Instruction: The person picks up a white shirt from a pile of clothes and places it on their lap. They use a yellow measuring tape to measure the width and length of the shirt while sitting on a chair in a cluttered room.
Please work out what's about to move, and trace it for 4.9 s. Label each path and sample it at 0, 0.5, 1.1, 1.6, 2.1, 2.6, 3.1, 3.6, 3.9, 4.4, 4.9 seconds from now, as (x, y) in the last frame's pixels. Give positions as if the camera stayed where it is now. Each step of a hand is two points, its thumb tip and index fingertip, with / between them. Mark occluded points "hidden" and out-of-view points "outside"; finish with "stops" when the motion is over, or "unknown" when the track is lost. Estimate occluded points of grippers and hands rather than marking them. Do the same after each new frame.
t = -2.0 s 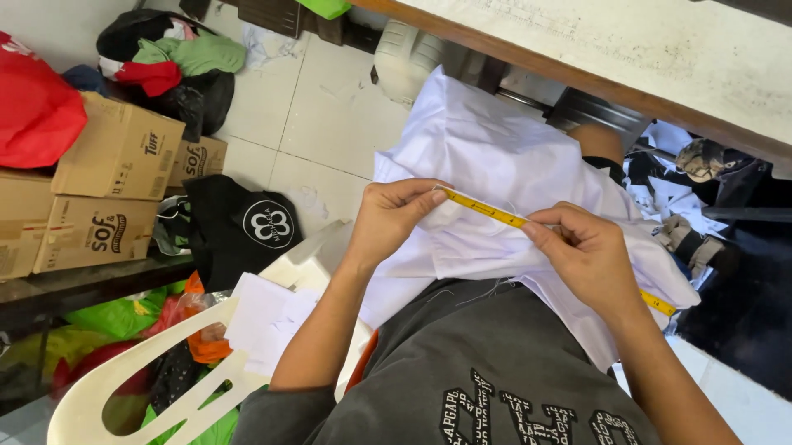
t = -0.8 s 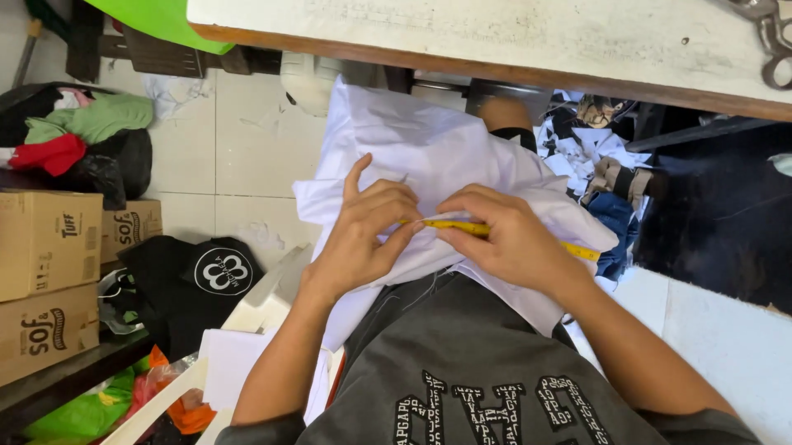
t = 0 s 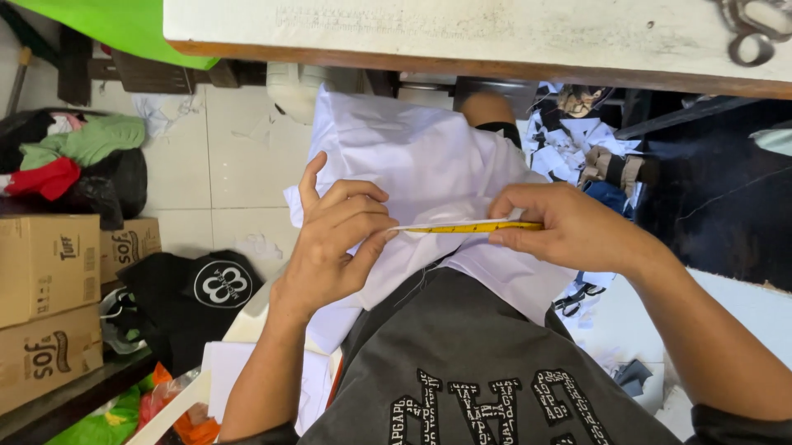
white shirt: (421, 198) (435, 197) (430, 169) (432, 184) (416, 192) (439, 177) (538, 215) (472, 230) (465, 226) (485, 200) (487, 198)
yellow measuring tape: (470, 227) (498, 231) (487, 225) (532, 256) (527, 256) (533, 225) (768, 61) (508, 219) (510, 217) (534, 220) (531, 221)
left hand: (398, 226)/(398, 232) (417, 217)/(413, 224) (474, 246)/(485, 197) (494, 259)/(486, 265) (478, 273)/(474, 279) (463, 229)/(463, 239) outside/(516, 21) (438, 203)/(435, 217) (446, 205)/(445, 217) (520, 224)/(519, 190) (495, 217)/(490, 227)
right hand: (499, 240)/(488, 230) (534, 249)/(528, 234) (515, 232)/(516, 241) (561, 231)/(538, 213) (501, 227)/(482, 215) (566, 187)/(552, 202) outside (566, 226)/(549, 212) (572, 229)/(559, 222) (549, 221)/(547, 230) (560, 189)/(533, 171)

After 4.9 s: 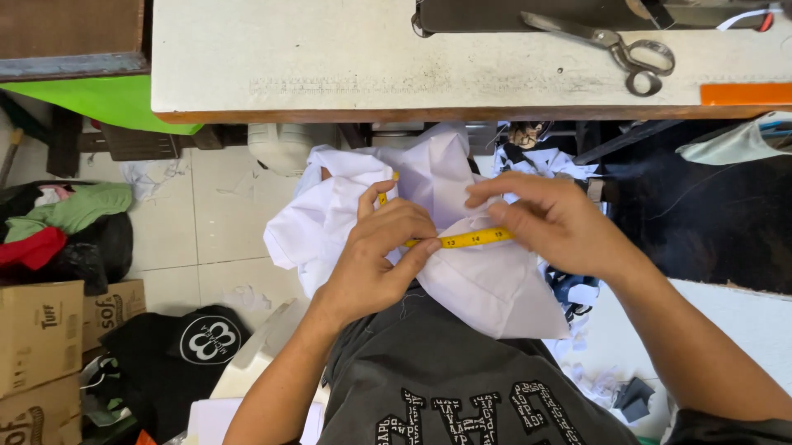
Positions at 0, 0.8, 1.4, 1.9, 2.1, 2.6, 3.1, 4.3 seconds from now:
white shirt: (433, 222) (412, 230) (424, 232) (429, 236) (433, 238) (431, 239) (434, 240) (438, 238)
yellow measuring tape: (473, 239) (433, 198) (456, 198) (461, 202) (463, 207) (463, 211) (469, 211) (474, 212)
left hand: (442, 239)/(439, 248) (383, 197)/(380, 209) (408, 197)/(407, 206) (417, 202)/(416, 209) (419, 208)/(418, 215) (421, 212)/(419, 219) (426, 213)/(424, 222) (431, 214)/(428, 221)
right hand: (495, 209)/(471, 197) (480, 174)/(463, 194) (495, 177)/(470, 182) (514, 198)/(482, 204) (519, 205)/(487, 208) (518, 207)/(487, 209) (526, 205)/(496, 212) (530, 208)/(496, 209)

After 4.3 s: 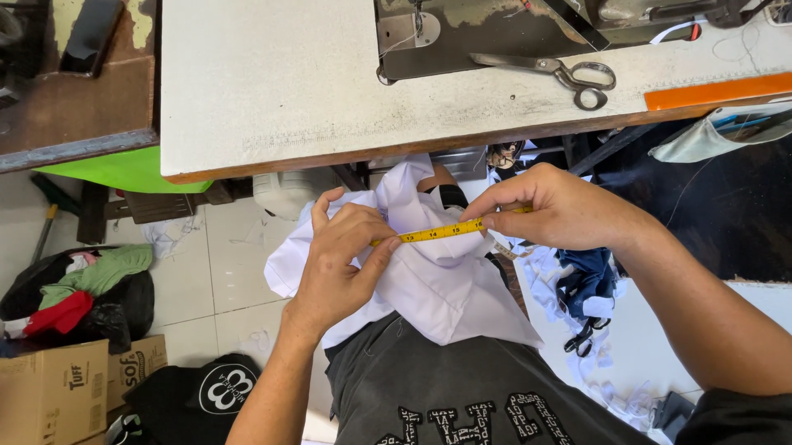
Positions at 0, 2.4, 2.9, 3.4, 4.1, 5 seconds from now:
white shirt: (415, 260) (361, 233) (377, 244) (350, 240) (368, 238) (375, 228)
yellow measuring tape: (439, 231) hidden (491, 212) (395, 266) (415, 241) (451, 229)
left hand: (402, 237)/(399, 244) (263, 266)/(246, 250) (316, 307)/(310, 295) (322, 291)/(330, 293) (298, 272)/(295, 266) (391, 270)/(385, 271)

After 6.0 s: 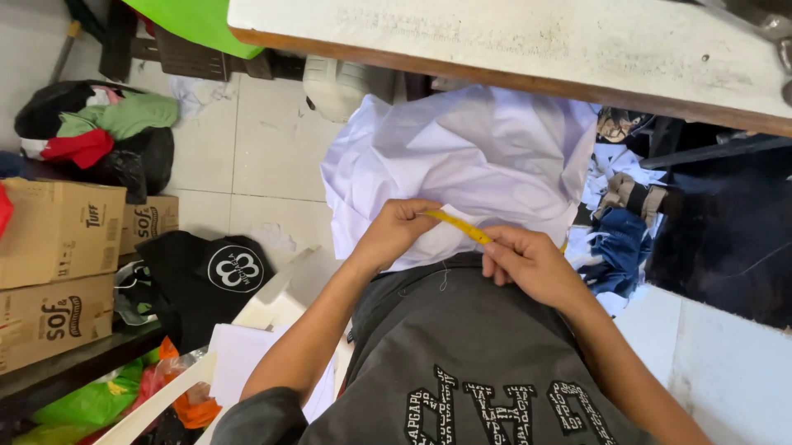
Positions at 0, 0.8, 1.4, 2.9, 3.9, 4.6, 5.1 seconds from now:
white shirt: (458, 173) (464, 173) (456, 176) (457, 184) (454, 186) (432, 188) (435, 189)
yellow measuring tape: (464, 227) (475, 238) (460, 237) (476, 217) (432, 208) (422, 202) (424, 202)
left hand: (436, 215)/(447, 210) (457, 237)/(458, 226) (437, 218)/(445, 212) (425, 203)/(428, 190) (371, 193)/(374, 181) stops
right hand: (490, 247)/(473, 240) (501, 255)/(488, 251) (475, 244)/(456, 234) (521, 229)/(511, 227) (485, 227)/(481, 213) (470, 216)/(469, 206) (470, 218)/(468, 206)

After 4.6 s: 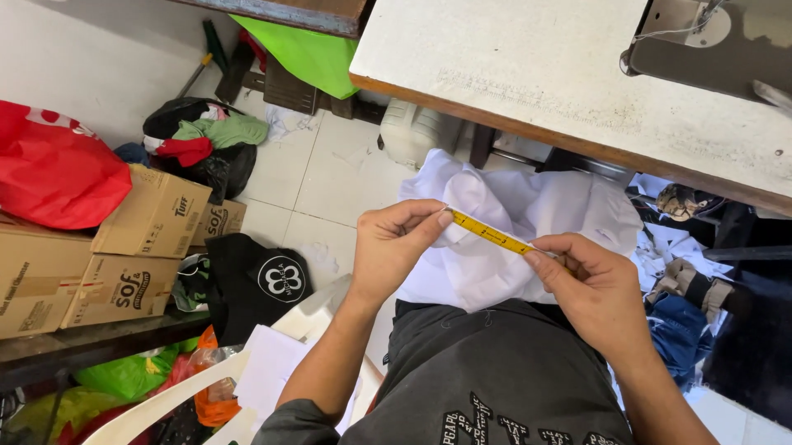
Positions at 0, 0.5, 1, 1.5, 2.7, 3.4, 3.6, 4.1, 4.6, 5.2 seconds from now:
white shirt: (501, 222) (504, 225) (526, 225) (533, 216) (514, 221) (518, 222) (535, 219) (534, 216) (528, 220) (595, 244)
yellow measuring tape: (490, 234) (492, 234) (488, 233) (539, 266) (506, 240) (524, 232) (540, 239) (568, 253) (563, 280) (624, 253)
left hand: (447, 218)/(450, 208) (451, 216)/(452, 207) (447, 215)/(446, 206) (510, 252)/(517, 246) (473, 232)/(471, 234) (488, 221)/(487, 220) (537, 236)/(549, 206) (533, 241)/(524, 245) (513, 267)/(503, 272) (561, 220)/(549, 227)
right hand: (532, 254)/(532, 246) (532, 256)/(531, 246) (535, 254)/(527, 249) (520, 251)/(510, 254) (549, 241)/(537, 237) (575, 246)/(566, 244) (563, 242)/(554, 245) (595, 238)/(581, 221) (552, 238)/(530, 231) (696, 284)/(667, 267)

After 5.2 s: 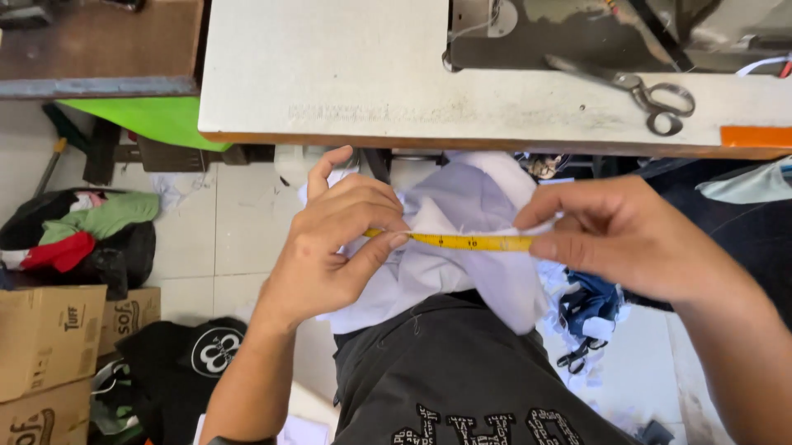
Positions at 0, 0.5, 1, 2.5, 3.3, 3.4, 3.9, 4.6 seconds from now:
white shirt: (445, 241) (425, 247) (433, 231) (389, 268) (387, 267) (388, 266) (390, 269) (399, 269)
yellow measuring tape: (470, 242) (438, 265) (455, 250) (410, 289) (408, 289) (408, 290) (410, 295) (418, 294)
left hand: (405, 232)/(399, 241) (399, 260)/(397, 264) (454, 247)/(450, 246) (352, 279)/(353, 283) (360, 285)/(360, 289) (360, 287)/(360, 291) (365, 289)/(364, 293) (369, 289)/(368, 294)
right hand: (535, 249)/(513, 240) (488, 264)/(476, 258) (468, 244)/(458, 242) (437, 266)/(433, 286) (440, 274)/(433, 286) (443, 271)/(436, 283) (452, 280)/(446, 294) (460, 280)/(446, 293)

